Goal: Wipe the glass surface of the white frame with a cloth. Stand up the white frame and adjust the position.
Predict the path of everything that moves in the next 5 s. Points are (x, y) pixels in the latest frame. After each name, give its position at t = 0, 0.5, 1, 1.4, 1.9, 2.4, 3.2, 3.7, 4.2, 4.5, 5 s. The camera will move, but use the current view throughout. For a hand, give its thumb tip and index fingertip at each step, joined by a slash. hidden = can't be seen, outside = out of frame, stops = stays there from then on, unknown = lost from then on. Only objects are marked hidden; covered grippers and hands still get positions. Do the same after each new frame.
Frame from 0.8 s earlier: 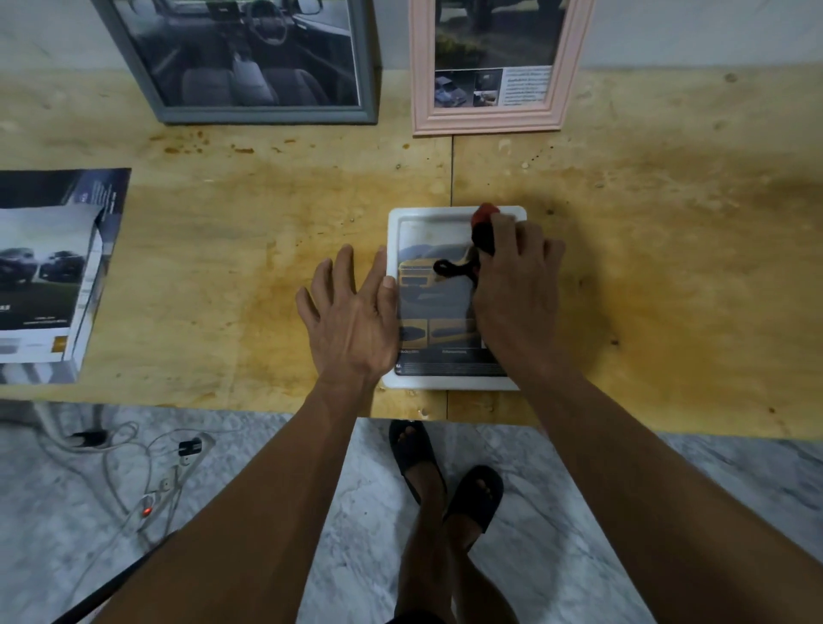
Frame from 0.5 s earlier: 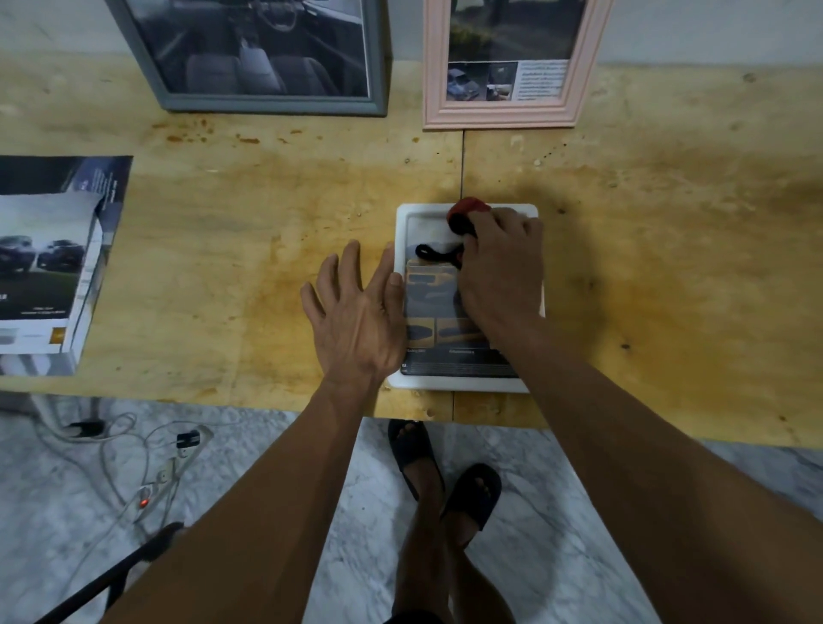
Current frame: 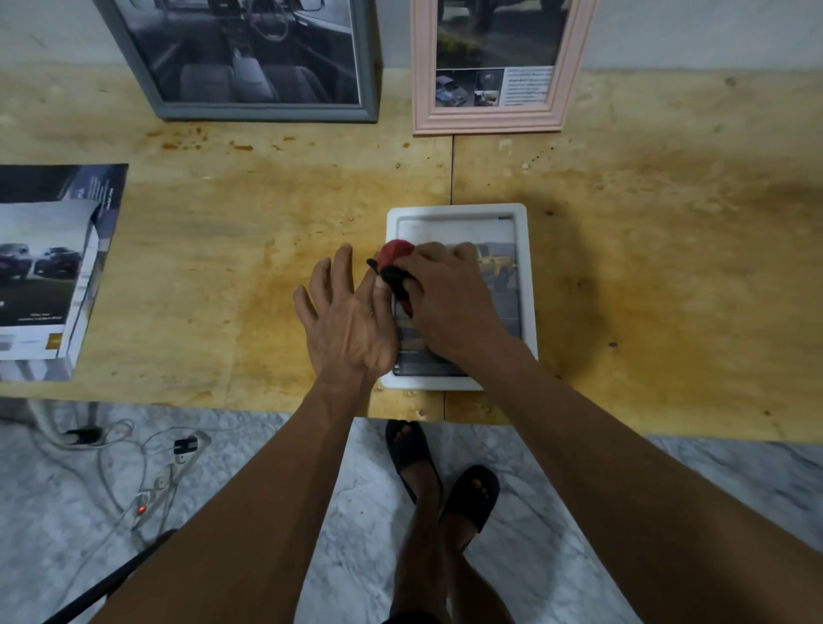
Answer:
white picture frame with yellow truck photo: (459, 295) (457, 295) (457, 295) (457, 294) (457, 294) (458, 294) (456, 295) (469, 295) (513, 254) (657, 207) outside
red cloth with black trim: (396, 265) (473, 264) (460, 299) (405, 351) (475, 358) (637, 294) (584, 361) stops
left hand: (376, 278)/(379, 262) (377, 278)/(374, 246) (380, 279)/(377, 247) (380, 279)/(375, 250) (381, 278)/(376, 251) (384, 278)/(377, 251) (387, 278)/(381, 259) (389, 272)/(410, 261) (394, 253)/(393, 212) (474, 199)/(479, 139) (780, 55)/(775, 13)
right hand: (413, 277)/(402, 264) (473, 306)/(479, 267) (474, 340)/(461, 313) (432, 378)/(412, 357) (512, 376)/(501, 373) (655, 332)/(654, 302) (547, 320)/(550, 294) (537, 315)/(534, 298) (654, 265)/(649, 243) outside outside

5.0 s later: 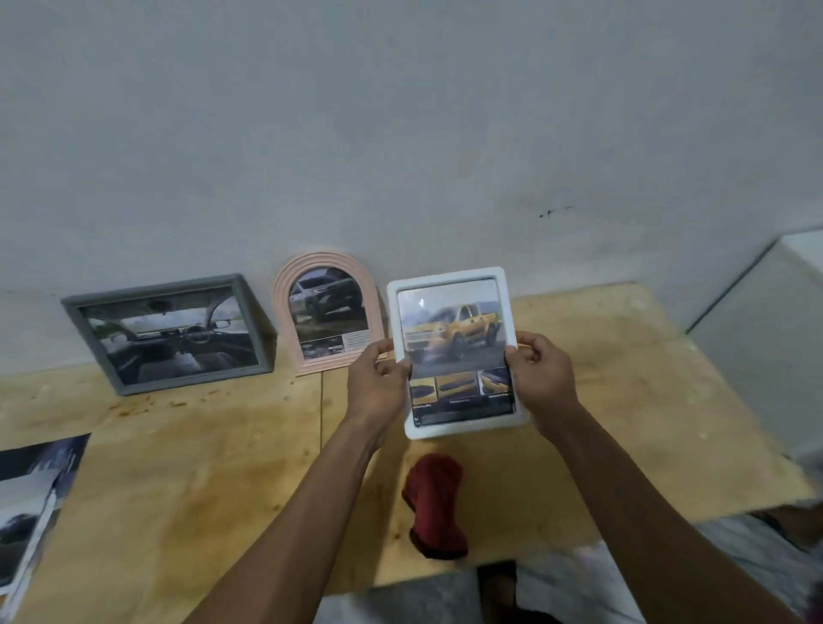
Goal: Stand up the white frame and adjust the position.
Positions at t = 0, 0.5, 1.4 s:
white picture frame with yellow truck photo: (455, 351) (459, 296) (451, 293)
left hand: (405, 361)/(401, 343) (420, 309)/(417, 294) (416, 307)/(412, 293)
right hand: (510, 351)/(509, 340) (499, 296)/(499, 290) (492, 291)/(490, 288)

